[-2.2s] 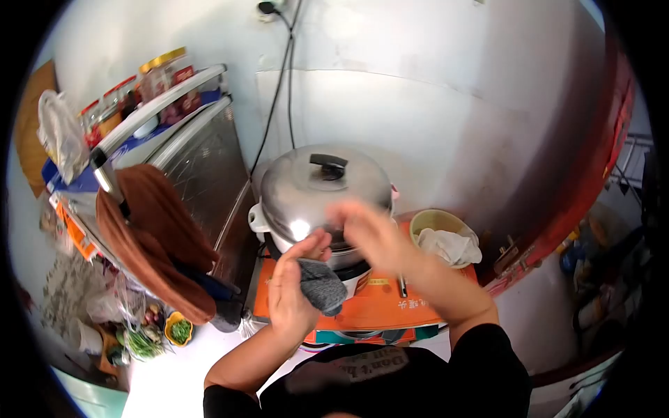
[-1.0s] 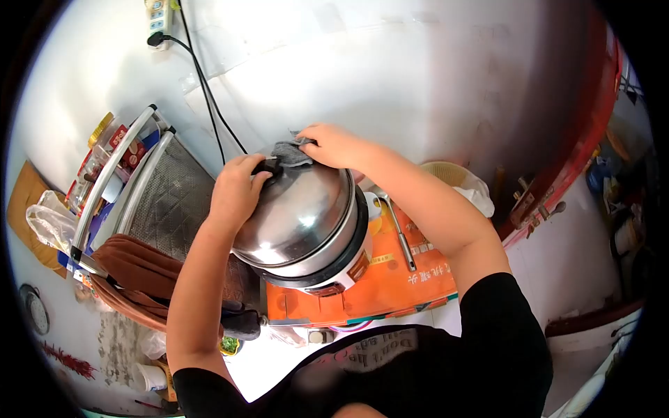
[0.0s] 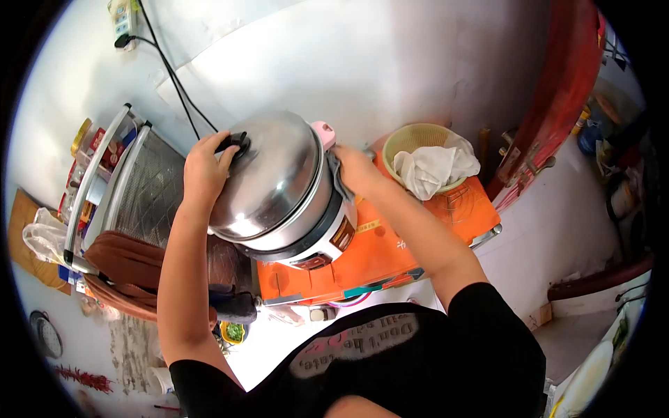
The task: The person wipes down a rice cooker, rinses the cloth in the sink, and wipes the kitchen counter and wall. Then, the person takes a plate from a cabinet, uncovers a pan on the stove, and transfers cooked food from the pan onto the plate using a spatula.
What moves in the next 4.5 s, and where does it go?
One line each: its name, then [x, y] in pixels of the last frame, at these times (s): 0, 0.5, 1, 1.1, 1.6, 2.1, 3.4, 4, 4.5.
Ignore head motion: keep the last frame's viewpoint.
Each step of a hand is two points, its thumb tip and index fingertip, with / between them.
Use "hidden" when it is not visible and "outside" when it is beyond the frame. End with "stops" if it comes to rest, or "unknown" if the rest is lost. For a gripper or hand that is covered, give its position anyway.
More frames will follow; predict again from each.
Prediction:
gray cleaning cloth: [338, 176] [329, 236] [214, 256] [231, 243] [277, 255] [242, 261] [239, 236] [210, 223] hidden
steel steamer pot with domed lid: [270, 181] [270, 181] [270, 181] [270, 181] [270, 181] [270, 181] [270, 181] [269, 174] [311, 153]
left hand: [232, 147]/[226, 133] [291, 284]/[289, 274] [230, 263]/[220, 254] [245, 258]/[233, 248] [278, 277]/[271, 266] [257, 268]/[247, 261] [257, 261]/[242, 250] [219, 229]/[217, 217] [237, 179]/[242, 166]
right hand: [343, 162]/[331, 152] [344, 242]/[334, 220] [334, 191]/[336, 174] [340, 174]/[343, 161] [340, 173]/[343, 170] [350, 173]/[352, 171] [342, 175]/[343, 167] [343, 177]/[347, 170] unknown

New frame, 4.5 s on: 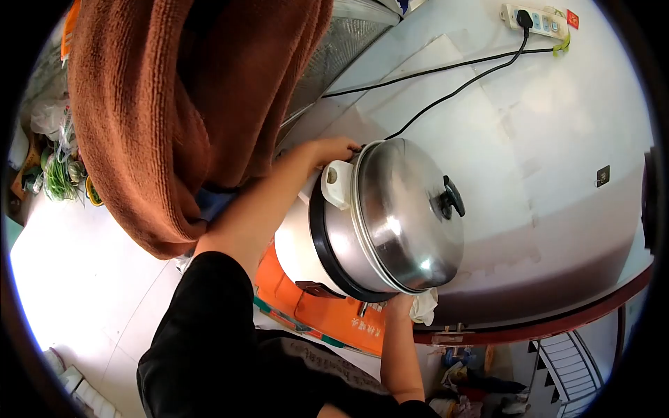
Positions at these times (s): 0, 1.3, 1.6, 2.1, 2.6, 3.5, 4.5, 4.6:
gray cleaning cloth: hidden [338, 289] [321, 214] [355, 286] [291, 289] [296, 207] [360, 330] [354, 339]
left hand: [352, 158]/[367, 157] [316, 293]/[333, 280] [313, 242]/[320, 219] [350, 317]/[365, 302] [290, 283]/[292, 274] [300, 221]/[297, 195] [345, 331]/[367, 316] [349, 328]/[367, 313]

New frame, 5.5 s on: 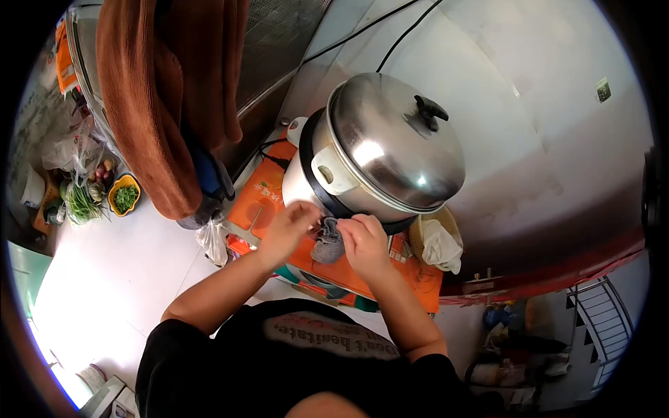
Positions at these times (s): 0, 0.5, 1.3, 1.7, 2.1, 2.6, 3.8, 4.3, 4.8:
gray cleaning cloth: [327, 242] [328, 238] [312, 233] [303, 227] [290, 214] [292, 216] [378, 272] [400, 232] [392, 235]
left hand: [317, 211]/[318, 211] [295, 171]/[298, 180] [307, 160]/[304, 173] [311, 157]/[304, 171] [312, 158]/[305, 171] [313, 160]/[303, 173] [369, 273]/[374, 268] [334, 202]/[317, 184] [336, 200]/[320, 175]
right hand: [340, 232]/[340, 224] [339, 223]/[341, 217] [330, 220]/[331, 213] [324, 211]/[323, 207] [316, 200]/[316, 196] [313, 194]/[311, 189] [382, 283]/[388, 270] [399, 246]/[405, 235] [381, 244]/[394, 235]

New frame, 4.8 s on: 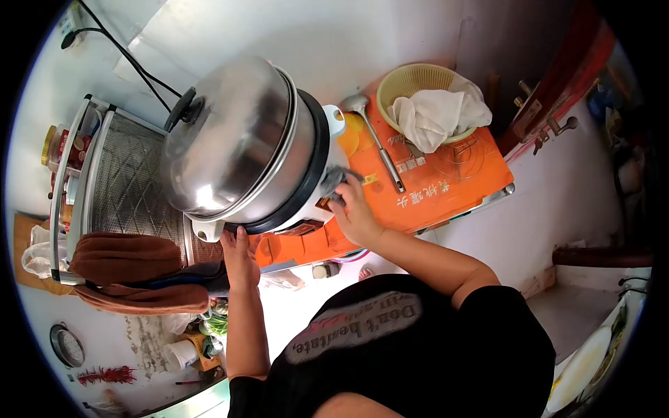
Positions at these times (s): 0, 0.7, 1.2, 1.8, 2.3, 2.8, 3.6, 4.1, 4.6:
gray cleaning cloth: [334, 183] [337, 192] [348, 175] [360, 158] [344, 121] [335, 114] [316, 120] [339, 158] [366, 235]
left hand: [239, 228]/[227, 216] [240, 230]/[223, 220] [239, 229]/[225, 217] [238, 230]/[226, 217] [239, 230]/[227, 217] [239, 232]/[225, 220] [235, 234]/[228, 220] [237, 231]/[225, 223] outside/[277, 414]
right hand: [335, 200]/[332, 184] [342, 202]/[339, 186] [336, 141]/[333, 128] [366, 148]/[364, 137] [350, 117]/[343, 119] [343, 128]/[338, 125] [320, 131]/[313, 132] [341, 177]/[336, 156] [355, 226]/[347, 221]

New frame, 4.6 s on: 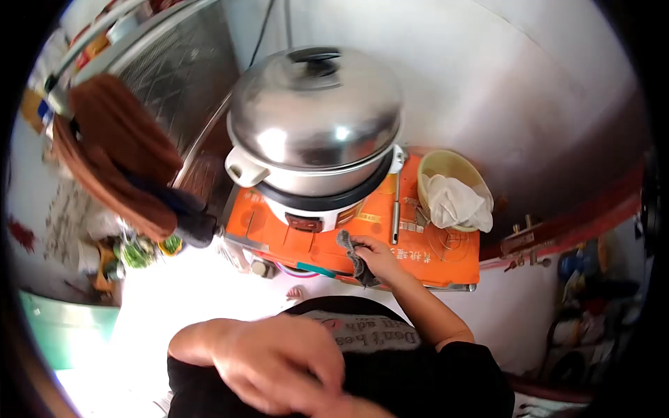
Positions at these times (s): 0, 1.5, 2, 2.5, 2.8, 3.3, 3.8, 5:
gray cleaning cloth: [358, 261] [231, 160] [255, 122] [262, 205] [259, 188] [302, 246] [368, 383] outside
left hand: [300, 401]/[328, 394] [227, 168]/[231, 159] [256, 139]/[261, 127] [263, 211]/[257, 192] [262, 198]/[263, 188] [302, 251]/[309, 242] [366, 372]/[377, 382] outside
right hand: [354, 249]/[347, 241] [309, 234]/[300, 221] [332, 233]/[332, 221] [313, 247]/[312, 241] [308, 262]/[308, 256] [330, 297]/[328, 290] [376, 405]/[398, 396] outside

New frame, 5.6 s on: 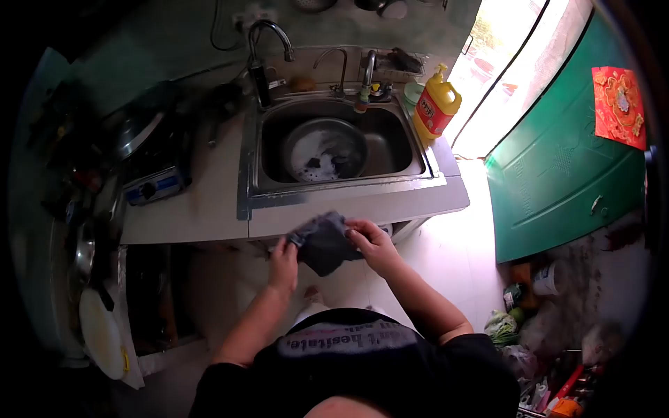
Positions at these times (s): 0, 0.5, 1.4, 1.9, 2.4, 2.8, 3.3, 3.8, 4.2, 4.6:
gray cleaning cloth: [325, 242] [324, 192] [257, 159] [222, 197] [222, 195] [327, 146] [346, 147] [344, 129] [349, 118] [345, 124]
left hand: [297, 242]/[298, 232] [325, 202]/[315, 183] [263, 174]/[260, 161] [213, 197]/[213, 204] [237, 205]/[227, 192] [308, 137]/[319, 139] [343, 132]/[343, 132] [344, 133]/[341, 131] [346, 113]/[346, 114] [341, 122]/[343, 119]
right hand: [350, 233]/[347, 226] [377, 205]/[373, 202] [356, 181]/[353, 181] [338, 179]/[334, 180] [334, 179]/[332, 179] [396, 97]/[394, 101] [366, 119]/[362, 114] [351, 118]/[349, 118] [348, 119]/[347, 120] [339, 129]/[338, 122]

